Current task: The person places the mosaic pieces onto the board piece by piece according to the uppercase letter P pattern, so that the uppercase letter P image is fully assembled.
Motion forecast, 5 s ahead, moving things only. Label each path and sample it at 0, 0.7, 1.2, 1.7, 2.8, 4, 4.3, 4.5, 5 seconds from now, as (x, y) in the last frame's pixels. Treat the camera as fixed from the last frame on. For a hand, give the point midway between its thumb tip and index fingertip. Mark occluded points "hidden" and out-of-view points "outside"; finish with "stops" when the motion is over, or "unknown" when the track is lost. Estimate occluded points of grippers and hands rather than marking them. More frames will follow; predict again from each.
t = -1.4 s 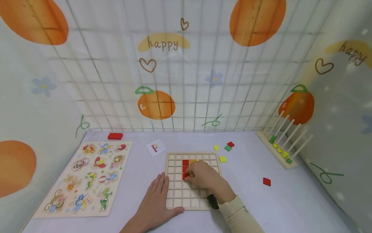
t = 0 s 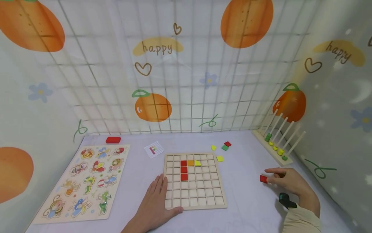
red square tile: (263, 179) (263, 179) (262, 172) (256, 168) (211, 164) (184, 184) stops
right hand: (263, 175) (262, 179) (262, 173) (255, 170) (211, 167) (184, 184) stops

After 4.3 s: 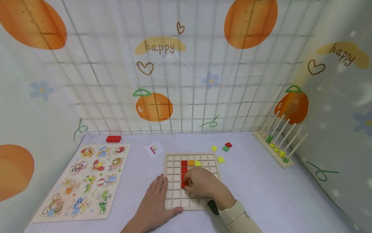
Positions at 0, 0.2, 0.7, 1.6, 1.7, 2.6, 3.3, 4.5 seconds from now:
right hand: (184, 184) (183, 185) (183, 185) (226, 147) (230, 146) (228, 146) (229, 147) (223, 151)

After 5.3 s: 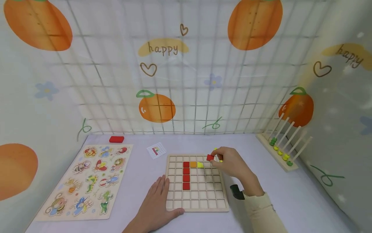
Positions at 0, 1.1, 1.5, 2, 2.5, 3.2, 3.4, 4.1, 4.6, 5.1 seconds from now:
red square tile: (210, 157) (187, 183) (187, 188) stops
right hand: (210, 161) (188, 184) (188, 188) (187, 190) (187, 190) (185, 191) (184, 191) (195, 174) (217, 157) (226, 151)

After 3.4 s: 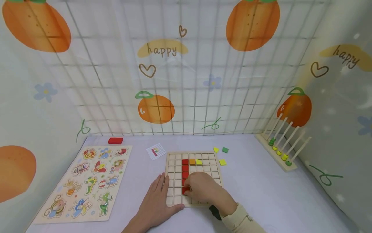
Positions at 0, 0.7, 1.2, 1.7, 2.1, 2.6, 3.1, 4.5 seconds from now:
green square tile: (225, 150) (225, 150) (225, 150) (225, 150) (225, 150) (225, 149) (224, 150) (218, 155)
right hand: (184, 192) (195, 175) (216, 157) (225, 151) (227, 151) (226, 150) (225, 151) (218, 156)

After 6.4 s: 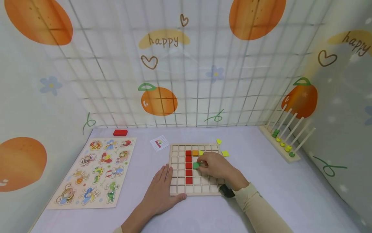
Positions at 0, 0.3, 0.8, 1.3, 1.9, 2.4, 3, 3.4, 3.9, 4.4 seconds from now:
right hand: (196, 167) (196, 167) (196, 167) (195, 167) (214, 146) (219, 141) (220, 141) (219, 142) (219, 142) (223, 143)

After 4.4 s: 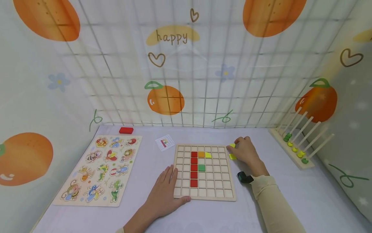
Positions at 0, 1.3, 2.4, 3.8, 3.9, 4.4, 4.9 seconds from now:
yellow mosaic piece: (232, 146) (233, 148) (235, 148) (215, 159) (214, 160) (211, 163) (210, 165)
right hand: (230, 145) (232, 147) (230, 150) (211, 162) (210, 162) (206, 166) (205, 168)

